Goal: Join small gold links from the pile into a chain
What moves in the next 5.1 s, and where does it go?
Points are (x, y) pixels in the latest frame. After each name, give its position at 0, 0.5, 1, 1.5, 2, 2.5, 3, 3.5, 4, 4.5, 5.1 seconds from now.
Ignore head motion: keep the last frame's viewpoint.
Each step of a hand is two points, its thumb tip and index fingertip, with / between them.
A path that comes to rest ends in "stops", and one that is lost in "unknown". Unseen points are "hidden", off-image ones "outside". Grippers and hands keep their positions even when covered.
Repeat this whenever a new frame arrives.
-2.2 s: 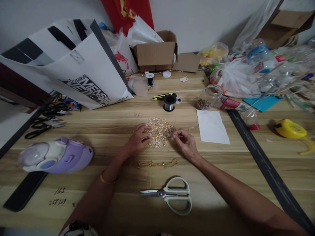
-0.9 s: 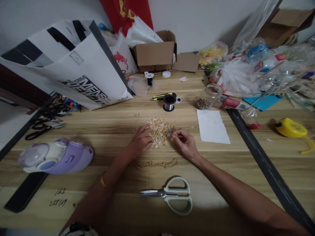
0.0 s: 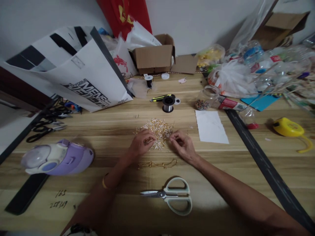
short piece of joined gold links: (169, 137) (164, 145) stops
small gold link: (156, 140) (162, 144) stops
left hand: (155, 140)/(156, 142) (164, 146)/(161, 145) (164, 147)/(161, 145) (164, 147)/(161, 145) (162, 147)/(162, 147) stops
right hand: (171, 139)/(171, 142) (168, 146)/(167, 148) (167, 148)/(166, 149) stops

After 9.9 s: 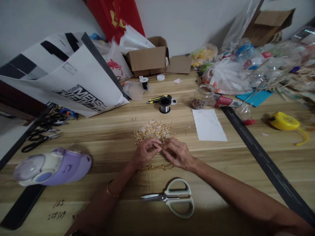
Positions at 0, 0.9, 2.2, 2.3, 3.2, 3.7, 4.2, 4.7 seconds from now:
short piece of joined gold links: (162, 148) (167, 151) (161, 148) (162, 148) (161, 147) (160, 147) (165, 140) (170, 136)
left hand: (162, 150)/(162, 145) (164, 155)/(168, 155) (159, 149)/(163, 139) (159, 149)/(163, 140) (158, 150)/(165, 142) (157, 148)/(163, 142) (159, 141)/(162, 141) (163, 136)/(162, 138)
right hand: (165, 152)/(163, 151) (191, 125)/(182, 130) (164, 152)/(163, 151) (164, 153)/(164, 152) (163, 153)/(161, 152) (164, 152)/(162, 151) (170, 143)/(168, 144) (172, 138)/(171, 140)

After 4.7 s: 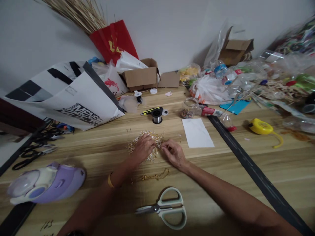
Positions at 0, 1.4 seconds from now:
left hand: (155, 145)/(154, 148) (152, 130)/(153, 131)

